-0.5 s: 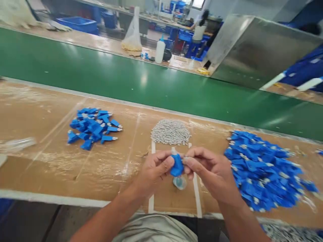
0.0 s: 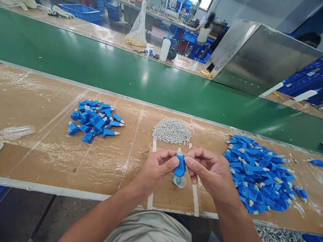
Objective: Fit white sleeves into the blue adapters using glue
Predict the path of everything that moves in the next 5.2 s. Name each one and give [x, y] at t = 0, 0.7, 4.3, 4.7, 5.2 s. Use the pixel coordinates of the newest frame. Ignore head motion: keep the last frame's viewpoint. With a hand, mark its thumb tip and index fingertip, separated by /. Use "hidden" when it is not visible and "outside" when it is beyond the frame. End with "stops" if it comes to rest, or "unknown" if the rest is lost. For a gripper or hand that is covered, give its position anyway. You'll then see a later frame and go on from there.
blue adapter with white tip: hidden hidden [184, 172] [164, 159] [158, 163]
left hand: [180, 159]/[186, 159] [184, 161]/[189, 167] [188, 179]/[193, 168] [168, 154]/[167, 158] [163, 158]/[163, 163]
right hand: [186, 159]/[185, 162] [188, 163]/[184, 155] [201, 181]/[197, 168] [185, 176]/[182, 172] [182, 190]/[178, 188]

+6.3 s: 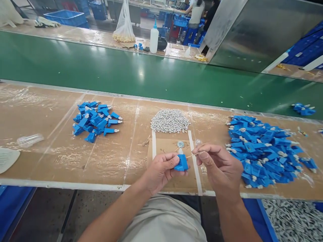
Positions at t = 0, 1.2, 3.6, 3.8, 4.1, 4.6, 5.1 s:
blue adapter with white tip: [181, 162] [179, 164] hidden [163, 152] [177, 151] [178, 155] [180, 159]
small white sleeve: hidden hidden hidden hidden [188, 148] [189, 152] [187, 154]
right hand: [201, 153]/[198, 152] [194, 160]/[192, 159] unknown

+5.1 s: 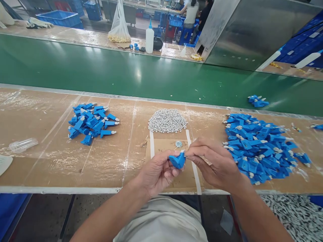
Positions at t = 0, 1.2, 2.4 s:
blue adapter with white tip: [178, 160] [182, 167] [171, 167]
small white sleeve: [185, 155] [188, 164] [174, 161]
left hand: [179, 153]/[178, 158] [185, 159]/[180, 171] [172, 161]/[179, 168]
right hand: [192, 158]/[184, 158] [189, 165]/[179, 157] [185, 159]/[172, 155]

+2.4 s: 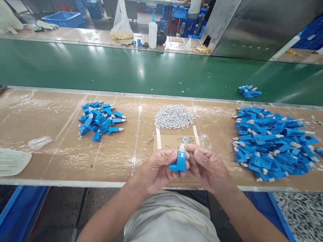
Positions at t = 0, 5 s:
right hand: [194, 153]/[180, 150] [284, 102]/[287, 99]

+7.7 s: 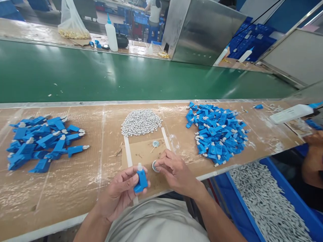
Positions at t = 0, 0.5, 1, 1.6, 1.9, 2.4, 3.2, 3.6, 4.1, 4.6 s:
blue adapter with white tip: [141, 180] [152, 171] [155, 175] [154, 176] [154, 176] [146, 174] [147, 176] [145, 175] [148, 164] [149, 169]
thin wooden glue stick: hidden [168, 160] [160, 165] [157, 169] [156, 169] [159, 159] hidden hidden hidden hidden
small white sleeve: hidden hidden hidden hidden hidden hidden hidden hidden [153, 150] [152, 162]
left hand: [141, 176]/[146, 171] [149, 167]/[156, 166] [152, 170]/[159, 174] [152, 170]/[160, 171] [151, 171]/[159, 171] [141, 174]/[149, 169] [141, 172]/[149, 170] [141, 169]/[148, 166] [142, 157]/[150, 157] [146, 160]/[147, 168]
right hand: [159, 166]/[155, 169] [174, 154]/[172, 155] [168, 161]/[165, 164] [163, 167]/[159, 170] [164, 168]/[159, 171] [167, 161]/[162, 159] [145, 135]/[145, 138] [144, 134]/[144, 135] [153, 148]/[155, 155] [156, 160]/[153, 164]

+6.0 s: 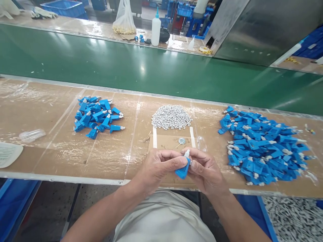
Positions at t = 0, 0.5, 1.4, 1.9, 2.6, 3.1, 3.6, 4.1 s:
blue adapter with white tip: [184, 167] [180, 166] [127, 145] [99, 134] stops
blue adapter with white tip: hidden hidden hidden hidden [189, 157] [163, 150] [163, 150] [175, 157]
right hand: [190, 162]/[181, 153] [186, 161]/[177, 153] [226, 127]/[227, 122] unknown

